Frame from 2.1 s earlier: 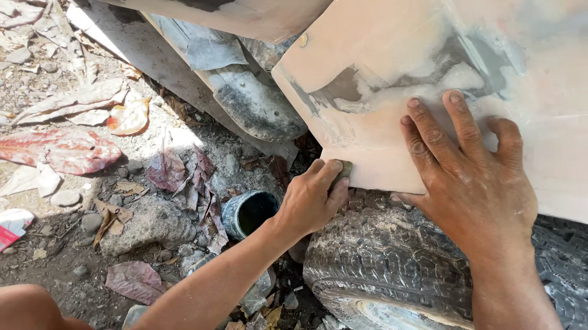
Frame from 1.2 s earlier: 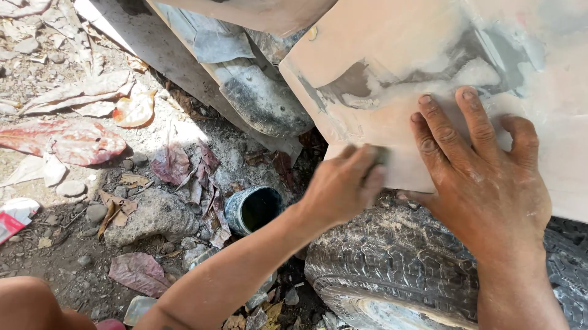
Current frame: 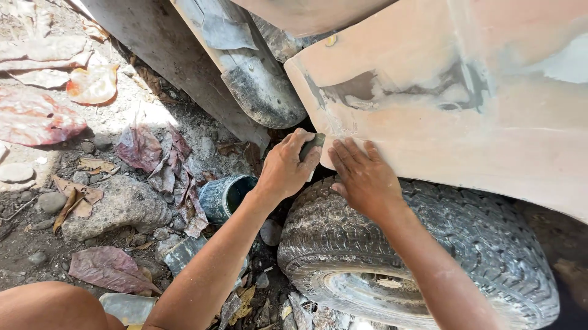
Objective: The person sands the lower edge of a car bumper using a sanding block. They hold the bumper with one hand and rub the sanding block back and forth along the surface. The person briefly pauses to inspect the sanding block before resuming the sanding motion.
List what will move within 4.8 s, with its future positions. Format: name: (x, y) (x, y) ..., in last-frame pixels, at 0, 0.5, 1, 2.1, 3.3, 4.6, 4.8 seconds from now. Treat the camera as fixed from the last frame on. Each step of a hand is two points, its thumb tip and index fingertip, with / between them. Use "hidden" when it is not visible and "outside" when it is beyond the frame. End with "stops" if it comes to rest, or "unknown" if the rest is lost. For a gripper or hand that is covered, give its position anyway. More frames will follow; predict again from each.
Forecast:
small gray-green sanding block: (313, 145) (315, 155) (358, 149) (370, 153) (339, 147) (348, 147) (371, 148)
left hand: (318, 150)/(312, 135) (312, 164)/(310, 142) (352, 158)/(357, 136) (360, 155)/(379, 141) (328, 151)/(344, 135) (338, 151)/(354, 136) (362, 155)/(376, 138)
right hand: (333, 187)/(334, 153) (434, 179)/(442, 149) (414, 174)/(433, 146) (412, 167)/(412, 153) (401, 162)/(391, 152) (394, 162)/(388, 153) (396, 162)/(387, 152)

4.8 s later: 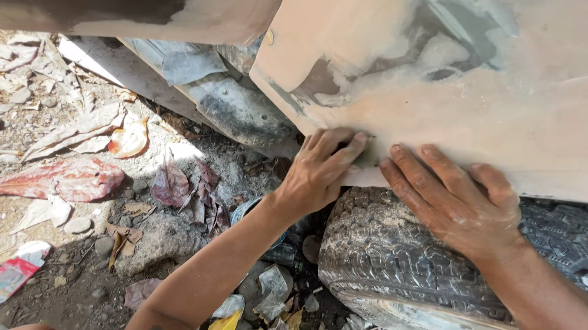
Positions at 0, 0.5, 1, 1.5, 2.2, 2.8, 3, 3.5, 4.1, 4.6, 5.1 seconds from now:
small gray-green sanding block: (365, 151) (338, 154) (358, 153) (356, 154) (355, 155) (367, 155) (366, 154) (359, 154) (372, 149) (346, 155) (375, 150)
left hand: (357, 161)/(367, 136) (328, 162)/(340, 141) (351, 163)/(362, 138) (344, 163)/(357, 139) (344, 163)/(357, 141) (355, 164)/(367, 139) (353, 162)/(366, 141) (345, 160)/(359, 139) (352, 157)/(371, 136) (337, 161)/(350, 143) (359, 157)/(374, 137)
right hand: (407, 166)/(385, 154) (406, 168)/(385, 156) (407, 166)/(384, 155) (407, 168)/(385, 159) (406, 166)/(397, 168) (408, 165)/(398, 169) (405, 165)/(399, 168) (406, 165)/(396, 167) (408, 159)/(400, 165) (405, 165)/(396, 168) (407, 158)/(401, 164)

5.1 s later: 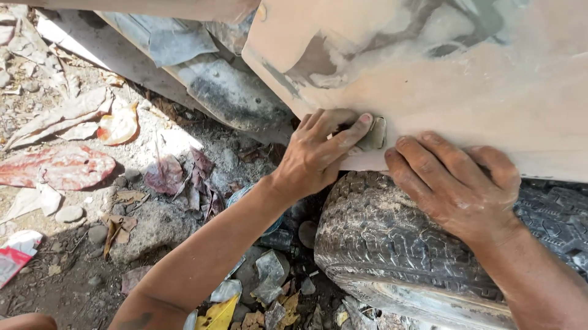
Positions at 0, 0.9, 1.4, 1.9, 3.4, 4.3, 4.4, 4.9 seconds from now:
small gray-green sanding block: (371, 133) (353, 141) (373, 134) (340, 139) (345, 140) (361, 138) (333, 140) (291, 123)
left hand: (354, 140)/(370, 119) (334, 141)/(354, 126) (355, 140)/(371, 119) (329, 148)/(340, 130) (334, 143)/(349, 127) (341, 141)/(359, 125) (320, 141)/(334, 127) (289, 134)/(290, 110)
right hand: (404, 140)/(398, 146) (400, 150)/(391, 153) (398, 144)/(392, 148) (401, 147)/(393, 151) (401, 147)/(391, 151) (395, 153)/(389, 152) (397, 156)/(392, 154) (392, 148)/(391, 151)

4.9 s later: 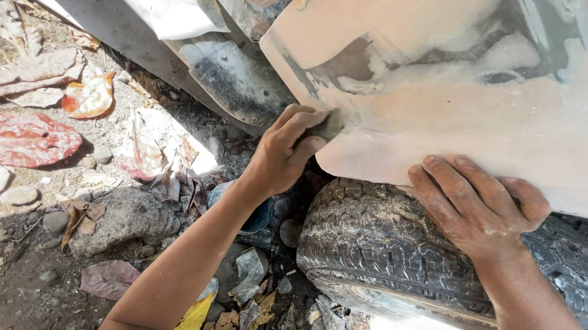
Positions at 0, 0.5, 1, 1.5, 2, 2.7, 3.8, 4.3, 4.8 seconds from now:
small gray-green sanding block: (327, 126) (401, 147) (385, 149) (377, 149) (404, 146) (402, 148) (402, 149) (399, 149) (366, 150)
left hand: (324, 137)/(328, 113) (384, 151)/(402, 138) (366, 148)/(391, 143) (360, 148)/(381, 140) (377, 152)/(405, 139) (372, 150)/(407, 139) (380, 159)/(404, 144) (380, 156)/(404, 138) (348, 157)/(369, 141)

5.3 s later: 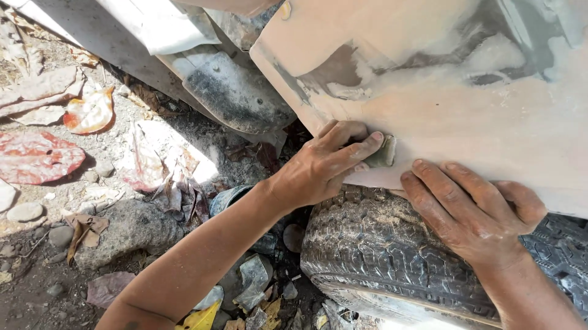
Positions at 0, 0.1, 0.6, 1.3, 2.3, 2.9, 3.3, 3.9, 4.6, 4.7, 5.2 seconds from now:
small gray-green sanding block: (381, 150) (359, 153) (377, 155) (385, 153) (382, 156) (357, 154) (361, 156) (367, 159) (282, 171) (280, 169) (288, 175)
left hand: (357, 156)/(382, 140) (339, 153)/(364, 144) (354, 158)/(381, 144) (360, 161)/(385, 143) (364, 162)/(385, 146) (341, 159)/(360, 144) (353, 161)/(373, 148) (350, 165)/(371, 148) (279, 183)/(277, 159) (279, 182)/(276, 155) (286, 186)/(286, 158)
right hand: (416, 172)/(412, 173) (421, 174)/(409, 172) (411, 173)/(408, 173) (411, 175)/(408, 173) (410, 182)/(407, 174) (418, 177)/(409, 174) (416, 179)/(407, 177) (418, 177)/(408, 175) (401, 180)/(388, 163) (413, 178)/(381, 161) (385, 189)/(354, 160)

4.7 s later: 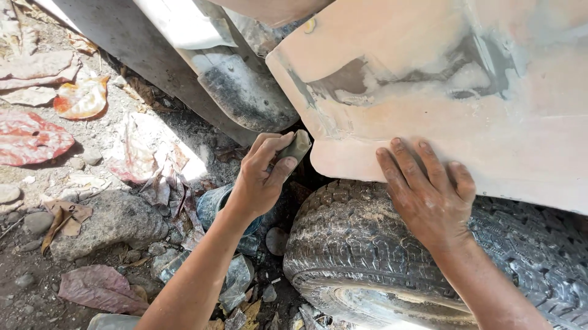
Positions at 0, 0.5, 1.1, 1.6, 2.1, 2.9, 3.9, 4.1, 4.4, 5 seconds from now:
small gray-green sanding block: (295, 148) (305, 150) (413, 152) (361, 147) (355, 146) (371, 148) (367, 146) (375, 145) (384, 146) (386, 146)
left hand: (293, 159)/(292, 134) (304, 159)/(304, 136) (402, 159)/(416, 140) (342, 152)/(367, 138) (344, 159)/(358, 135) (352, 152)/(379, 139) (355, 155)/(373, 138) (360, 155)/(379, 134) (368, 158)/(390, 136) (369, 157)/(390, 134)
right hand: (401, 161)/(379, 144) (377, 172)/(351, 147) (460, 187)/(446, 140) (433, 145)/(427, 142) (419, 156)/(422, 156) (422, 156)/(414, 157) (413, 159)/(412, 151) (415, 159)/(412, 152) (411, 161)/(409, 153) (408, 160)/(407, 151)

